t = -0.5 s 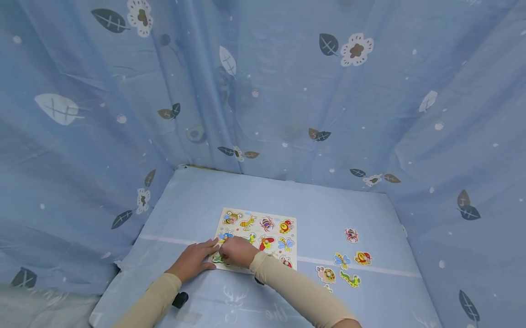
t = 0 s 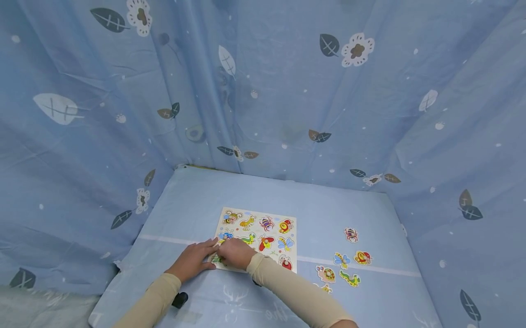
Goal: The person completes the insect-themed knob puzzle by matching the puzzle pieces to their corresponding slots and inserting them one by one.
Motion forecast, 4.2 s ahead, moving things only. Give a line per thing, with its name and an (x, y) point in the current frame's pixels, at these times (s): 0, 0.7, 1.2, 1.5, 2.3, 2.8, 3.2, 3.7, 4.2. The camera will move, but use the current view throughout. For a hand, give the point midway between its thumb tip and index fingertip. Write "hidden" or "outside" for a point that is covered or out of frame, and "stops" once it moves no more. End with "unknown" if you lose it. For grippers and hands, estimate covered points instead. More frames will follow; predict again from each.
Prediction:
blue dragonfly puzzle piece: (342, 261) (342, 261) (342, 261) (342, 261) (341, 259) (340, 258) (339, 257) (322, 252) (286, 243)
right hand: (219, 262) (219, 261) (218, 257) (237, 242) (318, 248) (339, 262) (339, 262) (322, 254) (291, 247)

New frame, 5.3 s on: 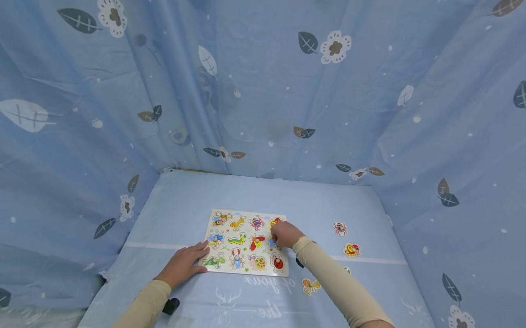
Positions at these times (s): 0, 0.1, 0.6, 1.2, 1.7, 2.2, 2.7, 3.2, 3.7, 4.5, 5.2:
purple spider puzzle piece: (340, 229) (340, 229) (340, 229) (340, 229) (340, 229) (340, 229) (340, 228) (340, 228) (339, 227) (297, 220) (255, 223)
right hand: (274, 243) (274, 243) (272, 243) (273, 243) (274, 244) (296, 240) (328, 233) (339, 226) (338, 225) (295, 221) (258, 224)

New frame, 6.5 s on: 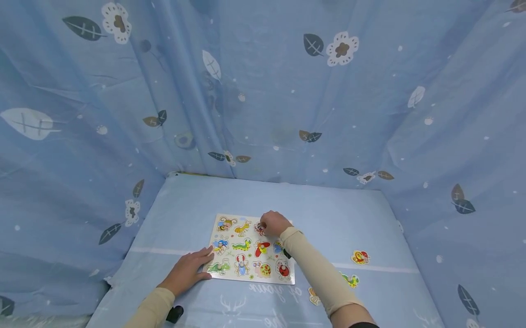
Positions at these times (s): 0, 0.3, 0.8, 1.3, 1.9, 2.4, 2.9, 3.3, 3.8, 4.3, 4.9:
red and yellow bug puzzle piece: (360, 257) (360, 257) (360, 257) (360, 256) (357, 257) (326, 242) (292, 233) (280, 232) stops
right hand: (261, 229) (277, 227) (328, 239) (360, 257) (357, 257) (326, 242) (291, 234) (280, 231) (278, 230) (277, 230) (283, 232)

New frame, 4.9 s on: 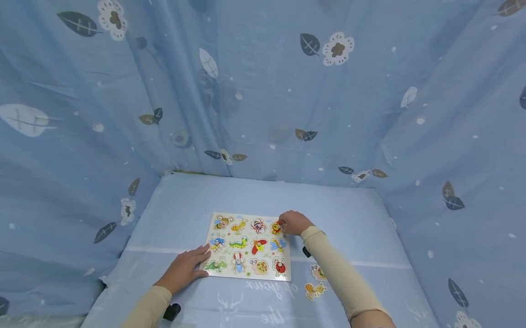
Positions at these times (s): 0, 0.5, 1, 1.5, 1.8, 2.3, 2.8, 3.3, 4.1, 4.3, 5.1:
snail puzzle piece: (317, 272) (317, 272) (318, 272) (317, 270) (316, 271) (300, 260) (261, 264) stops
right hand: (279, 230) (300, 249) (316, 275) (316, 277) (315, 277) (299, 266) (266, 266) (260, 269) (258, 269) (257, 263) (302, 283)

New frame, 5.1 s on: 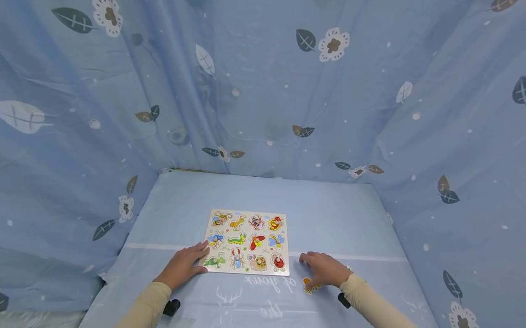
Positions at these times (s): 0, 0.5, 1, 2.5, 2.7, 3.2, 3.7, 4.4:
orange ant puzzle piece: (310, 285) (308, 286) (306, 284) (233, 223) stops
right hand: (299, 278) (308, 286) (307, 285) (234, 226) (232, 226) stops

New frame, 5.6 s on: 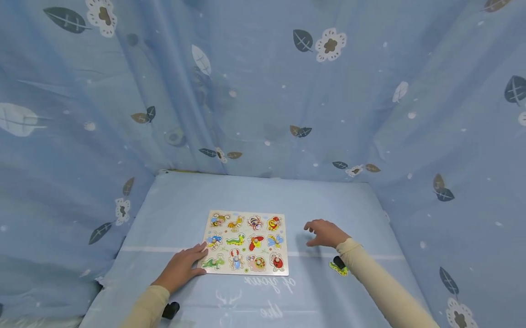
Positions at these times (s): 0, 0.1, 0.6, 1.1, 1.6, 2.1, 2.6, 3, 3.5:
green caterpillar puzzle piece: (339, 269) (339, 269) (339, 269) (339, 269) (328, 263) (294, 241) (242, 238) (232, 242) (232, 242)
right hand: (304, 239) (312, 245) (337, 268) (337, 271) (330, 265) (293, 245) (244, 241) (233, 244) (233, 244)

